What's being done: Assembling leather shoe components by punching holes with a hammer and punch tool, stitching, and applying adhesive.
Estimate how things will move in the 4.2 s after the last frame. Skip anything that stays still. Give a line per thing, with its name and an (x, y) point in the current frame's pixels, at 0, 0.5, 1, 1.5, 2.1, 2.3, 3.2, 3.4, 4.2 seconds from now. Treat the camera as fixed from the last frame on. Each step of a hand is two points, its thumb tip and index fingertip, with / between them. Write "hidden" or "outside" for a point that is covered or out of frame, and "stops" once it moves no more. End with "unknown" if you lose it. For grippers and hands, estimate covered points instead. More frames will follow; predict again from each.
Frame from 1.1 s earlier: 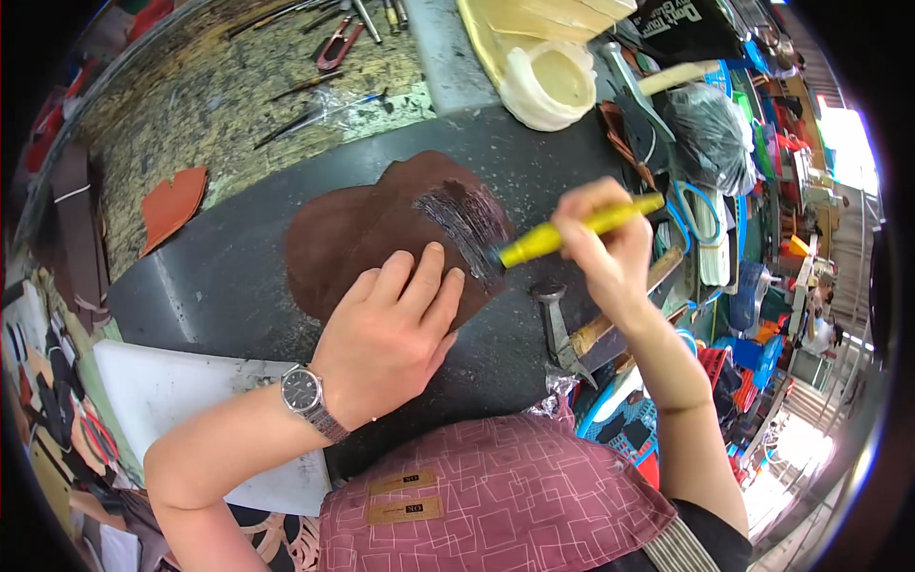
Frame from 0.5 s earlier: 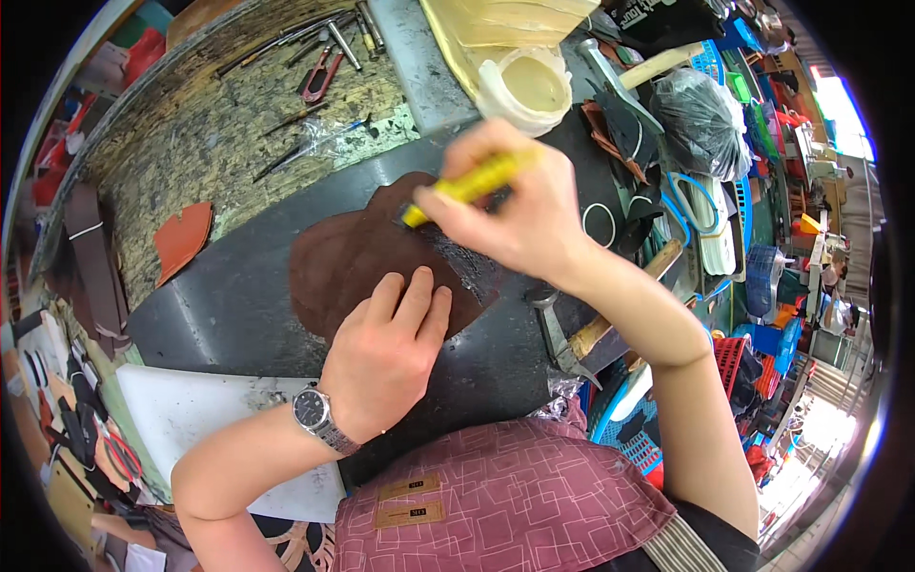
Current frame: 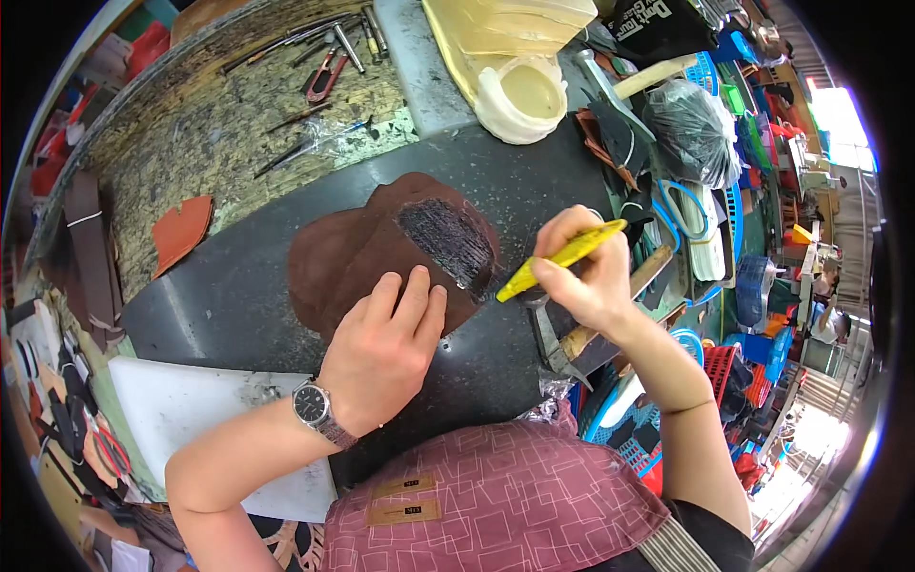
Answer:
yellow glue brush: (559, 260) (569, 84) (481, 149) (490, 234) (622, 134) (567, 85) (466, 198) (518, 256) (607, 104)
brown leather insole: (412, 262) (226, 138) stops
brown leather insole: hidden (412, 261) (394, 263) (397, 262) (199, 155) (165, 184) stops
brown leather insole: hidden hidden hidden hidden (393, 264) (393, 264) (391, 268) (395, 266) (141, 241)
left hand: (406, 337)/(435, 292) (333, 252)/(355, 190) (413, 348)/(433, 293) (416, 351)/(423, 297) (150, 220)/(168, 169) (301, 279)/(304, 229) (403, 338)/(415, 298) (402, 336)/(414, 299) (356, 330)/(386, 292)
right hand: (527, 263)/(550, 244) (589, 81)/(584, 83) (459, 174)/(481, 164) (456, 256)/(492, 224) (635, 137)/(625, 123) (591, 87)/(584, 88) (426, 227)/(459, 191) (474, 267)/(505, 237) (633, 84)/(614, 88)

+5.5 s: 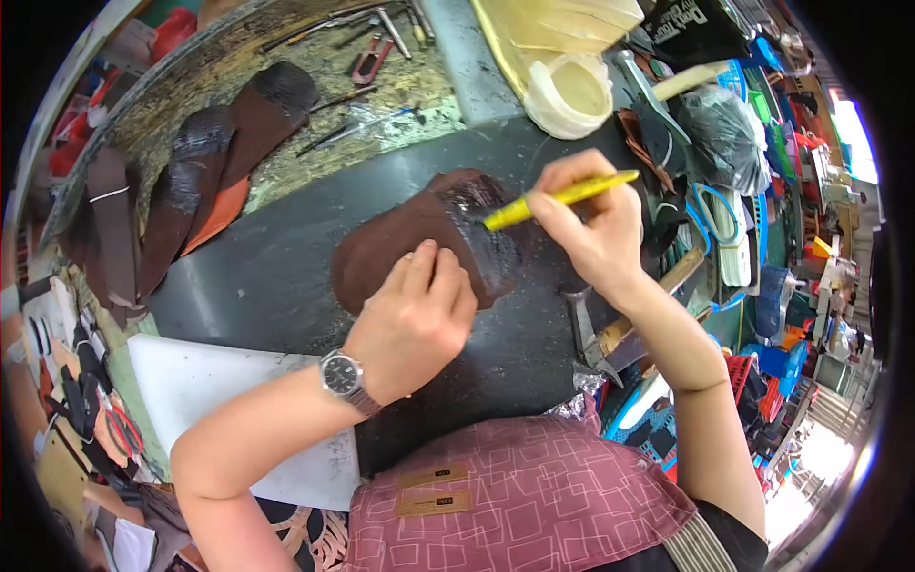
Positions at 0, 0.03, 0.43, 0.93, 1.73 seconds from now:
yellow glue brush: (558, 199) (560, 212) (676, 189) (667, 130) (556, 177)
brown leather insole: (429, 253) (431, 251) (211, 199) (154, 293) (154, 293)
left hand: (447, 313)/(455, 277) (448, 312)/(456, 277) (195, 294)/(183, 238) (442, 330)/(458, 286) (436, 324)/(447, 295)
right hand: (540, 210)/(566, 206) (535, 218)/(562, 210) (697, 173)/(681, 170) (681, 120)/(666, 109) (528, 187)/(546, 180)

